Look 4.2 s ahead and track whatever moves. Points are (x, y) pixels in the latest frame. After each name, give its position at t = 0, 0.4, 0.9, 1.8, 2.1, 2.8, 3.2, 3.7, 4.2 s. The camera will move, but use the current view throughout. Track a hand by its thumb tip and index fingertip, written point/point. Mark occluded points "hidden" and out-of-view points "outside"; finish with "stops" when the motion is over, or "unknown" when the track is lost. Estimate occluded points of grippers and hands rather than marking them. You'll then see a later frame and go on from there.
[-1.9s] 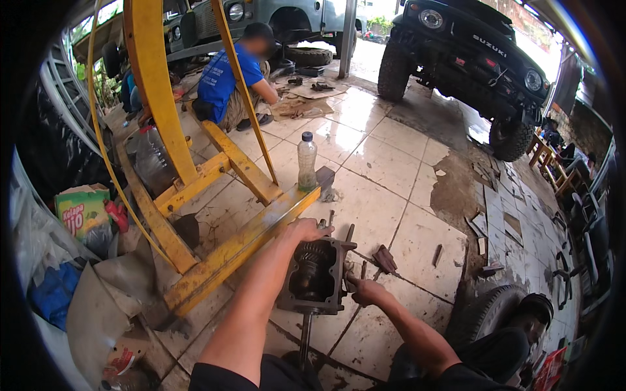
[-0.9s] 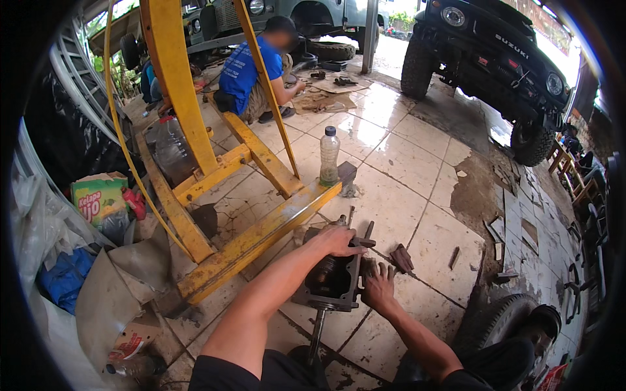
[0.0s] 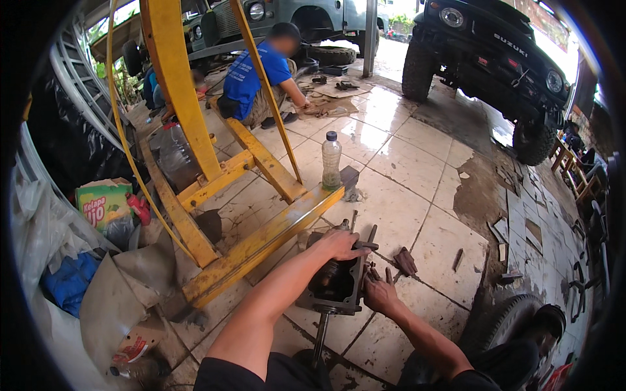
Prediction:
metal gearbox housing with shaft: (335, 277) (336, 275) (334, 276) (332, 276) (336, 277) (347, 273) (359, 277) (359, 277) (342, 273)
worn reddish-brown sandpaper sheet: (369, 277) (367, 275) (365, 277) (372, 282) (395, 266) (408, 262) (420, 242) (415, 265) (378, 261)
left hand: (368, 252)/(351, 240) (368, 251)/(352, 238) (367, 250)/(350, 237) (369, 246)/(349, 239) (367, 242)/(347, 242) (391, 231)/(376, 223) (423, 225)/(409, 224) (411, 254)/(410, 236) (345, 259)/(316, 238)
right hand: (365, 290)/(365, 267) (361, 280)/(372, 261) (359, 284)/(366, 266) (372, 284)/(367, 270) (401, 261)/(396, 253) (422, 251)/(413, 250) (435, 237)/(422, 230) (438, 253)/(408, 246) (380, 261)/(377, 250)

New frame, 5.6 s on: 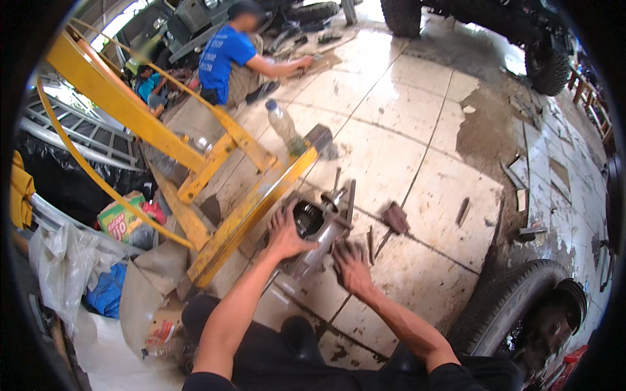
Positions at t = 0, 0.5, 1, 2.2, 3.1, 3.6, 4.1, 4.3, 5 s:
worn reddish-brown sandpaper sheet: (341, 256) (336, 260) (331, 264) (346, 246) hidden hidden (338, 259) (362, 268) (327, 261)
left hand: (315, 244)/(292, 199) (313, 258)/(290, 208) (312, 257)/(291, 206) (312, 254)/(292, 206) (310, 261)/(292, 206) (309, 265)/(282, 211) (310, 259)/(283, 208) (304, 262)/(277, 210) (306, 263)/(281, 210)
right hand: (336, 266)/(334, 246) (327, 271)/(330, 250) (326, 267)/(333, 247) (350, 243)/(363, 223) (325, 269)/(333, 249) (331, 266)/(337, 248) (338, 268)/(328, 261) (360, 253)/(359, 253) (321, 269)/(335, 241)

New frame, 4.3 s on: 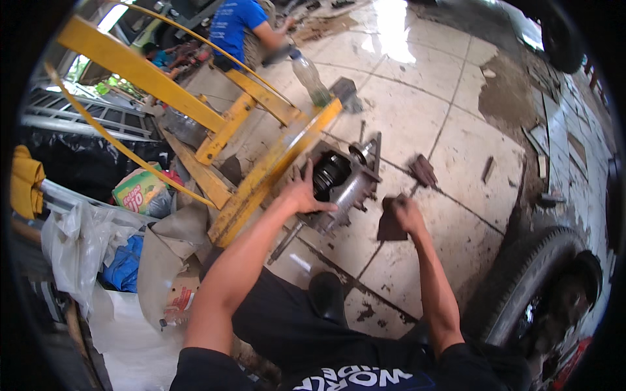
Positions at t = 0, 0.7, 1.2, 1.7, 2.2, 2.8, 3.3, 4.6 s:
worn reddish-brown sandpaper sheet: (392, 221) (358, 211) hidden hidden hidden (359, 211) (362, 209) (387, 198)
right hand: (391, 205)/(389, 205) (352, 220)/(367, 190) (353, 218)/(365, 191) (360, 216)/(367, 192) (363, 211)/(368, 190) (360, 222)/(359, 201) (363, 218)/(362, 196) (395, 199)/(386, 182)

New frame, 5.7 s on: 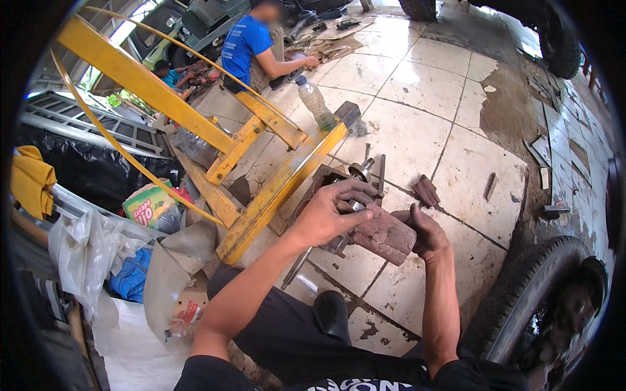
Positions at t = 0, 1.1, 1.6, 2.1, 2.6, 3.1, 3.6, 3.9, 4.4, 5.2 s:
worn reddish-brown sandpaper sheet: (383, 235) (362, 233) (371, 214) (379, 189) (381, 198) (381, 203) (381, 203) (379, 213) (385, 208) (363, 224)
left hand: (372, 216)/(374, 197) (366, 196)/(362, 186) (349, 193)/(347, 182) (352, 192)/(350, 183) (359, 198)/(356, 189) (358, 201)/(354, 190) (361, 202)/(357, 190) (363, 207)/(362, 194) (365, 204)/(361, 190) (344, 234)/(311, 184)
right hand: (413, 203)/(384, 216) (382, 211)/(363, 195) (385, 219)/(379, 214) (409, 195)/(385, 188) (405, 195)/(390, 189) (396, 203)/(388, 187) (395, 202)/(389, 188) (382, 211)/(376, 201) (375, 215)/(370, 200) (367, 231)/(369, 212)

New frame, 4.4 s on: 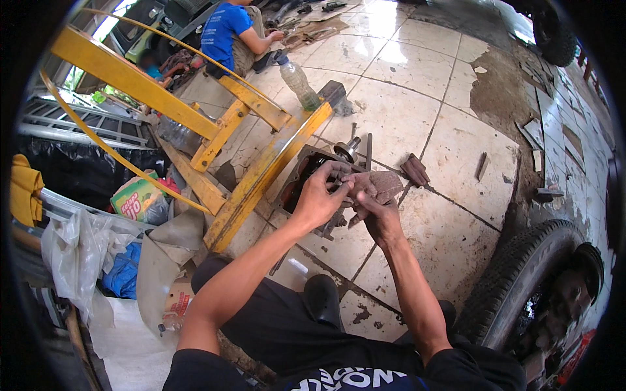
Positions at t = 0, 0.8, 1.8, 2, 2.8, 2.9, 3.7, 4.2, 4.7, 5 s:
worn reddish-brown sandpaper sheet: (373, 188) (351, 205) (381, 200) (337, 210) (339, 209) (336, 211) (403, 204) (403, 206) (412, 216) (412, 219)
left hand: (351, 184)/(347, 169) (331, 216)/(295, 166) (325, 216)/(293, 168) (322, 215)/(292, 167) (322, 215)/(292, 167) (322, 215)/(292, 167) (354, 222)/(351, 183) (371, 220)/(355, 198) (376, 224)/(360, 191) (375, 217)/(362, 184)
right hand: (362, 194)/(356, 179) (356, 212)/(356, 192) (377, 201)/(380, 194) (342, 222)/(351, 198) (345, 215)/(352, 196) (343, 218)/(350, 197) (400, 215)/(399, 215) (402, 212)/(397, 212) (410, 212)/(406, 218) (408, 215)/(404, 218)

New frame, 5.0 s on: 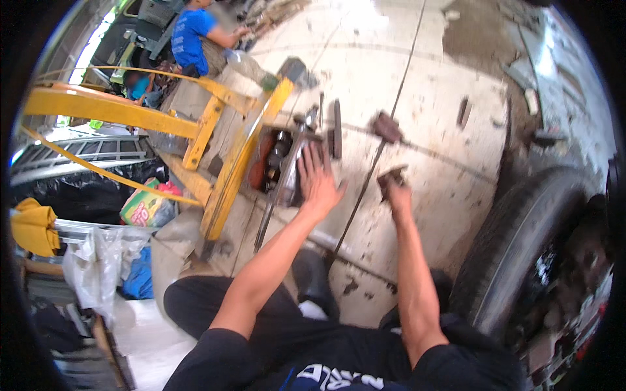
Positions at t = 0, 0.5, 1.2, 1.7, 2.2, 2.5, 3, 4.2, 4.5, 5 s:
metal gearbox housing with shaft: (285, 166) (285, 165) (306, 163) (296, 167) (291, 167) (292, 168) stops
worn reddish-brown sandpaper sheet: (391, 180) (353, 160) (336, 157) (345, 157) (323, 153) (325, 151) (324, 150) (328, 156) stops
left hand: (346, 183)/(325, 151) (334, 152)/(333, 132) (318, 125)/(319, 126) (310, 135)/(308, 123) stops
right hand: (385, 176)/(383, 180) (352, 163)/(354, 160) (333, 162)/(332, 144) (342, 165)/(345, 154) (311, 156)/(326, 144) (312, 153)/(326, 141) (318, 156)/(324, 143) (325, 157)/(332, 152) (322, 162)/(332, 149) (324, 162)/(332, 150)

